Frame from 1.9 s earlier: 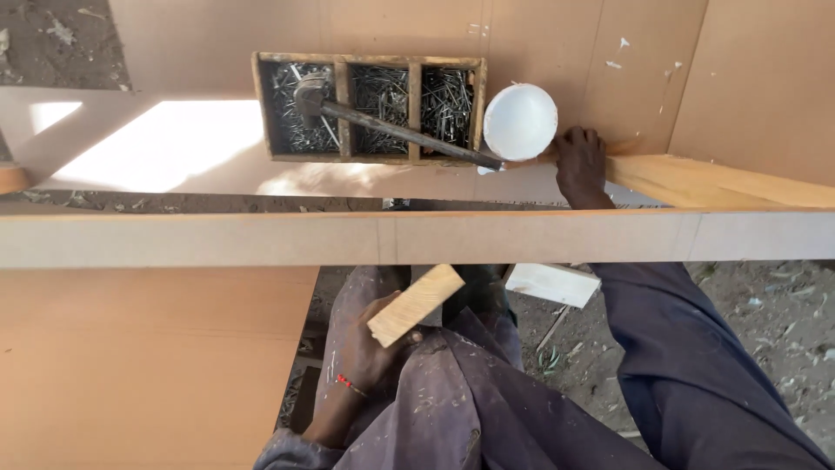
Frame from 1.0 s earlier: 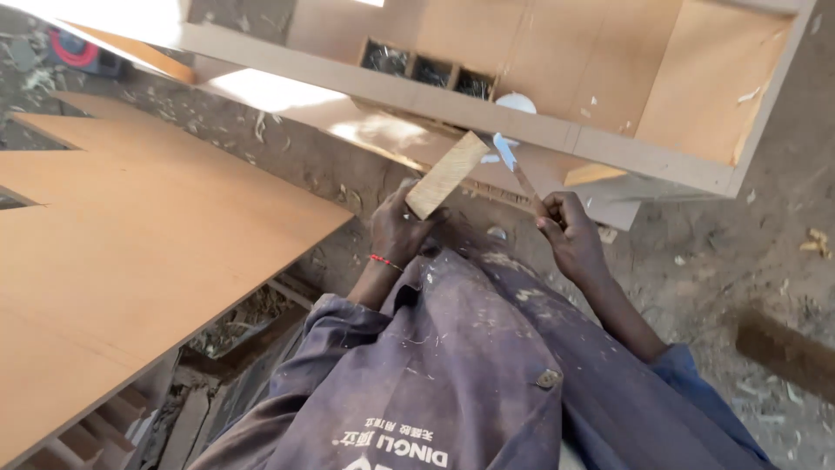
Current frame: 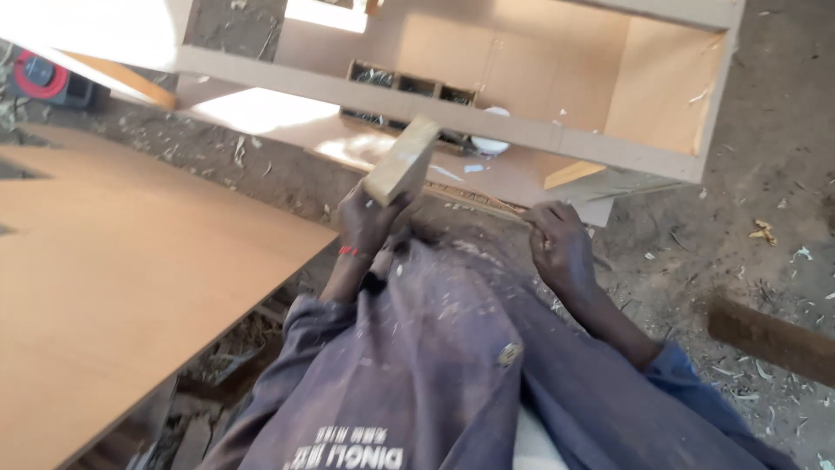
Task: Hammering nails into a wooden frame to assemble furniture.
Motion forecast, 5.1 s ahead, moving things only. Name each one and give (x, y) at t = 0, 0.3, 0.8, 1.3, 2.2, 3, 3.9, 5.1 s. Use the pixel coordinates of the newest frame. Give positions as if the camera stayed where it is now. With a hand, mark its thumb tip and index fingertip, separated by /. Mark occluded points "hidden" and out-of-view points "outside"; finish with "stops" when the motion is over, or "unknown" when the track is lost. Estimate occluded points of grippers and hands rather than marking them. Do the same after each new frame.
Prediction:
wooden block: (402, 162) (383, 182) (383, 201) (390, 190) (417, 175) (403, 157) (403, 153) (413, 157)
thin wooden glue stick: (509, 211) (525, 157) (517, 172) (510, 184) (487, 207) (490, 180) (466, 197) (473, 217)
left hand: (413, 197)/(384, 188) (391, 217)/(366, 200) (388, 227)/(365, 194) (398, 224)/(372, 205) (418, 211)/(391, 189) (406, 199)/(373, 171) (408, 193)/(379, 171) (414, 199)/(386, 184)
right hand: (533, 220)/(518, 216) (533, 176)/(529, 166) (512, 174)/(512, 167) (512, 201)/(516, 195) (497, 228)/(503, 209) (502, 196)/(495, 178) (488, 214)/(475, 205) (492, 218)/(475, 219)

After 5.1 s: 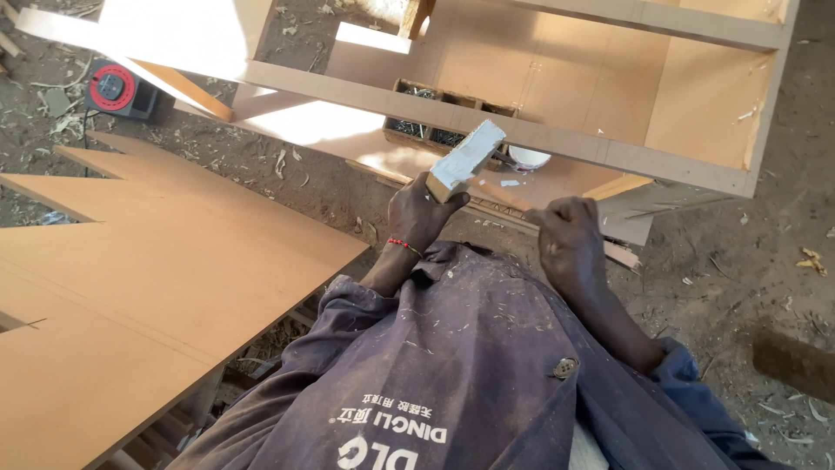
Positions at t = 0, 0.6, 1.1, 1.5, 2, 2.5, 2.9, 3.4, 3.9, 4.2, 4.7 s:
wooden block: (466, 161) (469, 167) (469, 169) (478, 175) (471, 179) (470, 186) (469, 201) (451, 222) (448, 194) (465, 185) (456, 159)
thin wooden glue stick: (527, 217) (544, 187) (536, 204) (553, 196) (558, 194) (556, 212) (564, 226) (545, 176) (573, 180) (569, 175) (569, 175)
left hand: (466, 200)/(437, 186) (469, 205)/(441, 190) (469, 202)/(441, 186) (474, 207)/(447, 188) (472, 214)/(443, 197) (472, 221)/(441, 208) (465, 235)/(441, 212) (444, 242)/(431, 210) (434, 212)/(432, 181) (446, 198)/(448, 168) (441, 176)/(436, 151)
right hand: (546, 219)/(529, 219) (557, 199)/(545, 199) (552, 216)/(537, 214) (573, 204)/(557, 200) (575, 204)/(559, 201) (573, 220)/(557, 218) (577, 237)/(563, 229) (562, 184)/(559, 181) (514, 190)/(513, 160) (469, 206)/(477, 167) (461, 175)/(479, 158)

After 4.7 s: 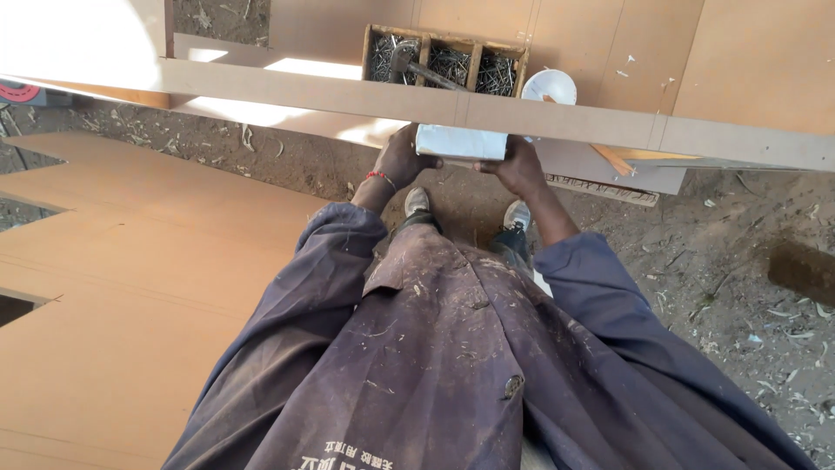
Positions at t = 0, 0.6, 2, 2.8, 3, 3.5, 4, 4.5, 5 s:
wooden block: (461, 144) (466, 138) (454, 140) (447, 114) (446, 107) (441, 87) hidden hidden hidden
metal claw hammer: (433, 76) (433, 76) (433, 76) (433, 76) (433, 76) (450, 90) (461, 23) (486, 3) (498, 12)
left hand: (444, 167)/(433, 133) (403, 100)/(412, 116) (416, 97)/(412, 114) (412, 108)/(407, 128) (415, 107)/(407, 134) (423, 111)/(422, 120) (418, 106)/(414, 129) (410, 107)/(412, 130) (462, 26)/(485, 59)
right hand: (470, 168)/(488, 138) (475, 159)/(503, 119) (474, 139)/(501, 112) (508, 171)/(498, 181) (511, 47)/(504, 60) (481, 119)/(488, 111) (493, 65)/(501, 61) (462, 84)/(474, 80) (465, 72)/(476, 70)

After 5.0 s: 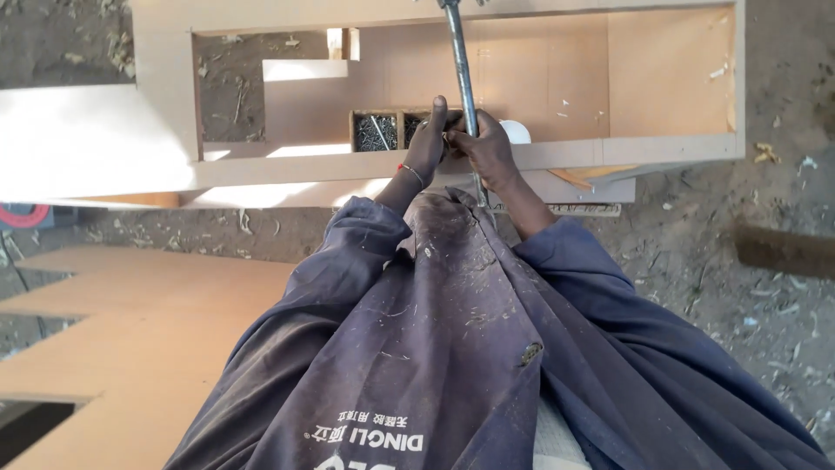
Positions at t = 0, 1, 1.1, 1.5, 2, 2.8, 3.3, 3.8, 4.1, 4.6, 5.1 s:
metal claw hammer: (466, 85) (496, 100) (506, 108) (521, 127) (558, 155) (511, 130) (551, 131) (574, 168) (546, 201) (543, 190) (547, 190)
small steel nail: hidden hidden hidden hidden hidden hidden (492, 190) (480, 142) (491, 147) stops
left hand: (440, 99)/(460, 119) (454, 138)/(458, 139) (452, 136)/(460, 134) (426, 109)/(420, 110) (418, 84)/(417, 105) (488, 142)/(514, 160) (490, 204)/(487, 205) (479, 141)/(467, 144) (487, 148)/(483, 151) stops
right hand: (449, 131)/(457, 129) (469, 152)/(476, 152) (475, 159)/(481, 158) (487, 186)/(496, 186) (516, 211)/(526, 215) (485, 183)/(493, 185) (507, 177)/(516, 181) (533, 211)/(544, 215) (541, 242)/(529, 250) (537, 241)/(527, 251) (538, 245)/(531, 256)

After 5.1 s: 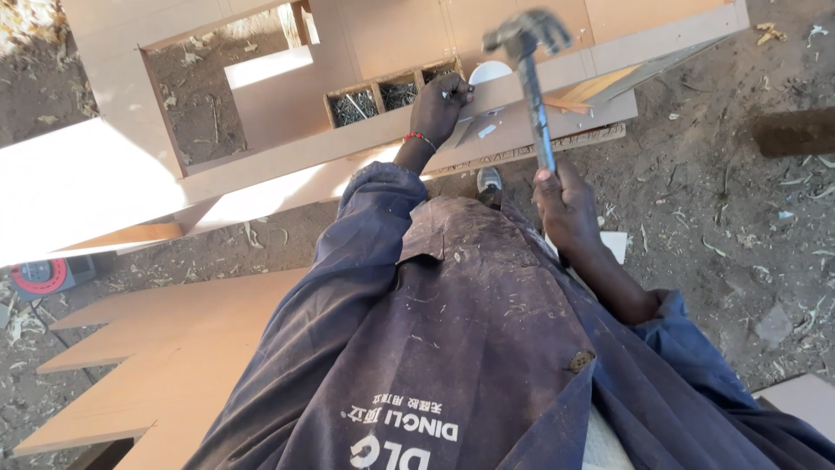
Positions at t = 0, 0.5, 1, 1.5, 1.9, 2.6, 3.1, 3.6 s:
wooden block: hidden hidden hidden (445, 94) (429, 85) stops
metal claw hammer: (536, 111) (525, 143) (535, 141) (542, 174) (545, 172) (548, 165) (545, 151) (545, 152)
left hand: (466, 97)/(465, 100) (466, 96)/(462, 103) (459, 137)/(435, 103) (449, 136)/(438, 108) (455, 120)/(436, 102) (463, 121)/(440, 91) (455, 121)/(440, 92) (453, 121)/(441, 93)
right hand: (541, 171)/(537, 187) (534, 183)/(532, 196) (553, 180)/(556, 197) (550, 206)/(558, 217) (547, 197)/(551, 216) (550, 192)/(550, 207) (543, 177)/(546, 195) (542, 176)/(546, 195)

